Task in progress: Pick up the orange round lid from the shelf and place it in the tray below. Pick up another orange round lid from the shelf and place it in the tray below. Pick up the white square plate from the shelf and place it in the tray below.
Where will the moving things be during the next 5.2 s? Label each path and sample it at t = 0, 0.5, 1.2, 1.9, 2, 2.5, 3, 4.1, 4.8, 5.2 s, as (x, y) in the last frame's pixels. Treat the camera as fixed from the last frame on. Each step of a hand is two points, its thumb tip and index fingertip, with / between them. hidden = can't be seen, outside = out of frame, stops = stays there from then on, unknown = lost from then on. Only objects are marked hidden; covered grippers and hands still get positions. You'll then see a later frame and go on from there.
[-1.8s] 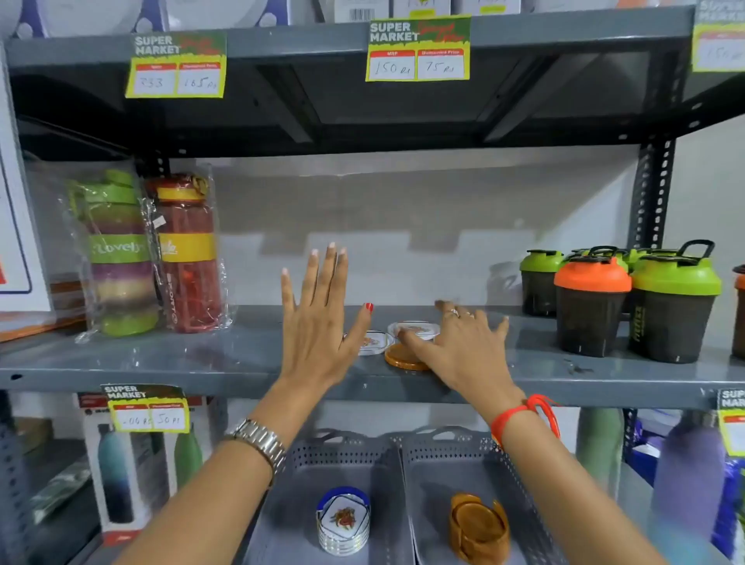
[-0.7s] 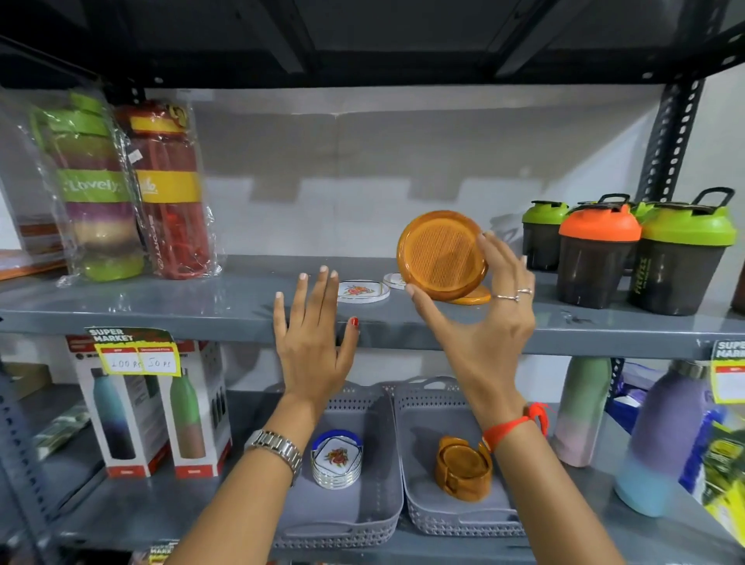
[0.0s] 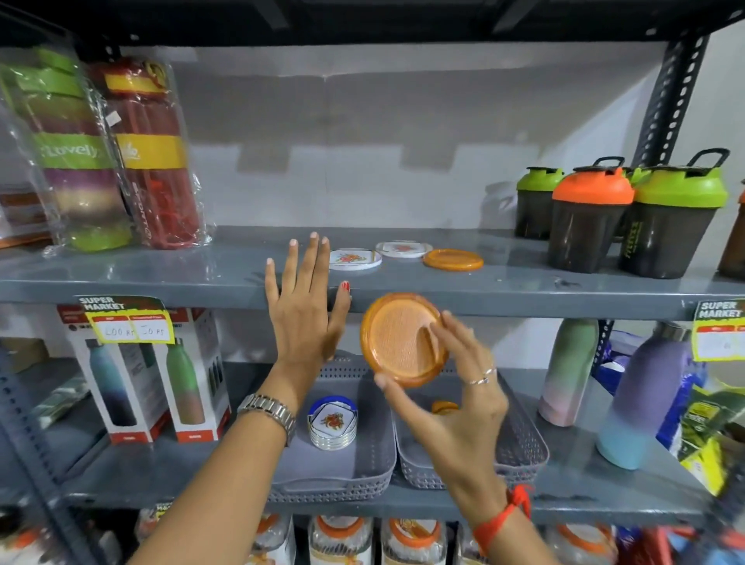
orange round lid: (404, 339) (446, 401) (444, 417) (453, 415) (453, 415) (453, 415) (453, 415) hidden hidden hidden
orange round lid: (453, 260) (453, 260) (453, 260) (445, 257) (441, 256) (435, 230) (410, 207) (449, 413) (441, 415) (438, 411)
right hand: (384, 376)/(432, 323) (427, 407)/(448, 413) (444, 399)/(461, 396) (438, 259)/(462, 259) (436, 259)/(461, 258) (412, 245)/(460, 210) (384, 246)/(458, 190) (437, 410)/(458, 418) (440, 398)/(451, 385) (416, 308)/(418, 292)

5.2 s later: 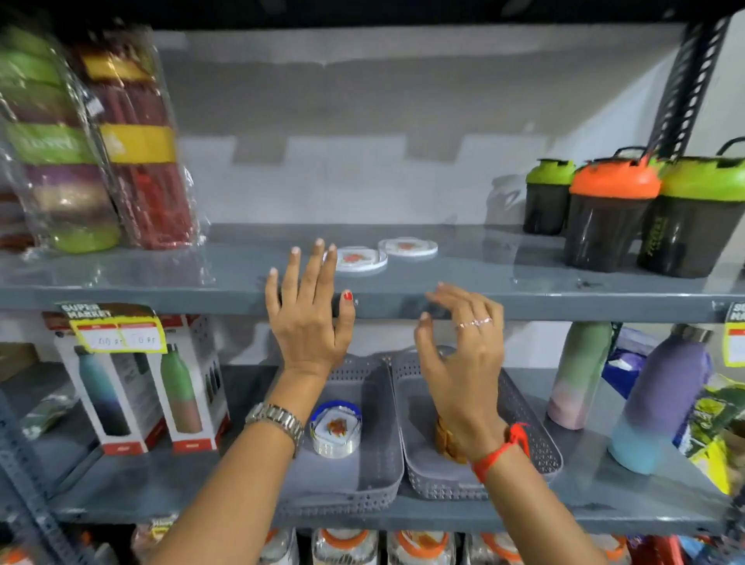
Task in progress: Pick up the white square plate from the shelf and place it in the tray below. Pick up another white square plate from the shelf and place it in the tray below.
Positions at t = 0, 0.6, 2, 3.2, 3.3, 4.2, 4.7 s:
white floral plate: (356, 259) (357, 259) (396, 377) (332, 424) stops
right hand: (429, 313)/(430, 296) (330, 268)/(362, 240) (368, 412)/(419, 339) (325, 456)/(338, 401) (324, 452)/(339, 399) (403, 327)/(405, 311) (380, 248)/(420, 224)

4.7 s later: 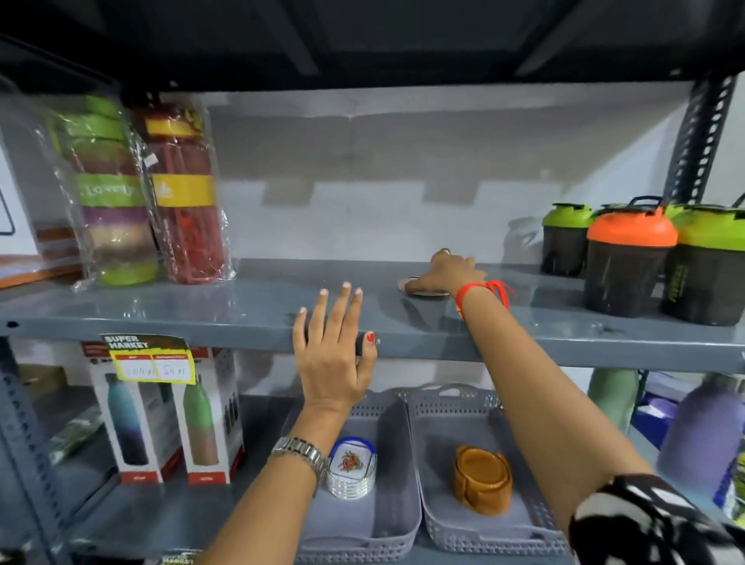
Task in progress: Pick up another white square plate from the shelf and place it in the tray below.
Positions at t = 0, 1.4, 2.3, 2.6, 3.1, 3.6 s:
white floral plate: (425, 288) (412, 329) (348, 467) (348, 462) stops
right hand: (400, 288)/(440, 265) (391, 396)/(446, 262) (328, 481)/(358, 472) (330, 491)/(358, 444) (333, 486)/(353, 444) (361, 432)/(385, 401)

